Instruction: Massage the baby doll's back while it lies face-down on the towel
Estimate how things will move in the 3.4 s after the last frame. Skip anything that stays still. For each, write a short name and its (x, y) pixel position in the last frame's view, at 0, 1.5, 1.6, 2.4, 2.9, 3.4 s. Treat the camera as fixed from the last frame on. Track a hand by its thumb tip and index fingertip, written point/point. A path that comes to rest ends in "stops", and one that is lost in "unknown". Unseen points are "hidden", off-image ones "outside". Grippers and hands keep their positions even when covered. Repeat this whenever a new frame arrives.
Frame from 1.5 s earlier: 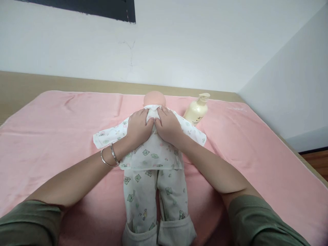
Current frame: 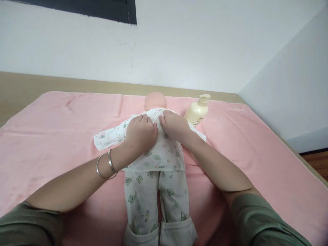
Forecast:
left hand: (155, 123)/(151, 125) (152, 118)/(154, 119) (152, 118)/(153, 119) (151, 117)/(153, 115) (149, 117)/(152, 111) (150, 117)/(154, 117)
right hand: (162, 114)/(163, 119) (158, 122)/(160, 116) (158, 122)/(159, 117) (157, 120)/(155, 112) (158, 120)/(154, 111) (156, 119)/(153, 108)

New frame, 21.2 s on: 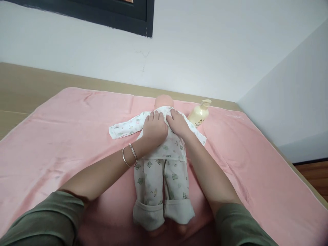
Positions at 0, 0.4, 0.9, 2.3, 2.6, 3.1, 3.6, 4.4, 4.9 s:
left hand: (163, 122)/(162, 115) (158, 115)/(158, 115) (157, 115)/(158, 117) (158, 115)/(159, 118) (162, 120)/(162, 121) (158, 115)/(160, 112) stops
right hand: (168, 115)/(168, 113) (165, 119)/(166, 116) (163, 122)/(168, 113) (166, 117)/(166, 119) (168, 115)/(168, 114) (165, 115)/(168, 108) (163, 115)/(163, 108) (165, 113)/(164, 104) (160, 122)/(154, 115)

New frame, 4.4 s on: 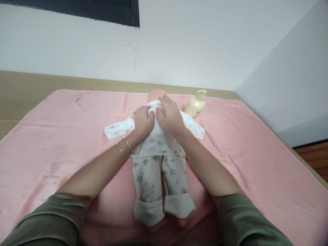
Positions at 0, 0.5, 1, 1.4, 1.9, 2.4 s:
right hand: (158, 108)/(157, 98) (154, 118)/(148, 110) (198, 89)/(204, 77) (194, 92)/(190, 88) (193, 95)/(193, 84) (192, 95)/(194, 86)

